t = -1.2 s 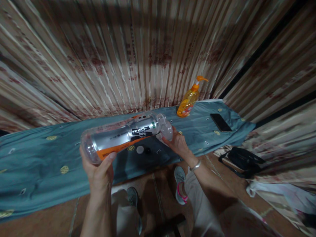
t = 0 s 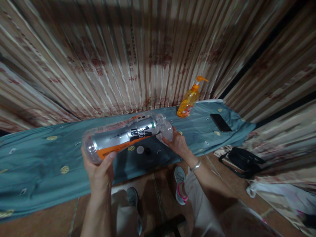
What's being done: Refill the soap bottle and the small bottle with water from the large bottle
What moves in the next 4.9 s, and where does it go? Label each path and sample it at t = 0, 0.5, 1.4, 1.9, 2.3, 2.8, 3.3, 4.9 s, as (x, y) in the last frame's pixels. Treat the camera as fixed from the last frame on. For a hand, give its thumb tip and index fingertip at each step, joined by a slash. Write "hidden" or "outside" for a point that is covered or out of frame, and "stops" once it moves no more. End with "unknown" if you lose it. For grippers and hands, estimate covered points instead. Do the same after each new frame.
large clear bottle with silver and orange label: (122, 136) (122, 136) (123, 135) (127, 135) (128, 132) (127, 130) (127, 126) (129, 126)
left hand: (116, 145)/(97, 134) (115, 145)/(97, 133) (118, 144)/(99, 131) (118, 145)/(101, 132) (117, 143)/(102, 132) (115, 140)/(104, 134) (111, 135)/(102, 130) (112, 134)/(105, 132)

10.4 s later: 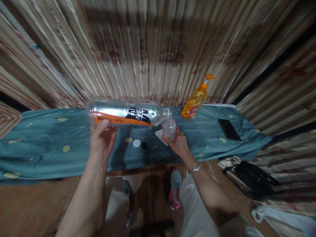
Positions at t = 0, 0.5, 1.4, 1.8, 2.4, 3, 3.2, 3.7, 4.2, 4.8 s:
left hand: (112, 119)/(103, 113) (112, 119)/(103, 113) (112, 119)/(102, 107) (113, 119)/(102, 106) (112, 119)/(103, 110) (112, 118)/(102, 108) (112, 118)/(102, 110) (113, 118)/(104, 113) (113, 117)/(104, 107) (113, 117)/(104, 115)

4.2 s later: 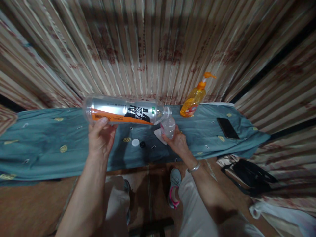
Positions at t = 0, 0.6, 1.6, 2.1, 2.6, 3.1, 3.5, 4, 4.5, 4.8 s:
left hand: (111, 117)/(101, 106) (110, 116)/(102, 114) (111, 116)/(102, 112) (110, 116)/(103, 116) stops

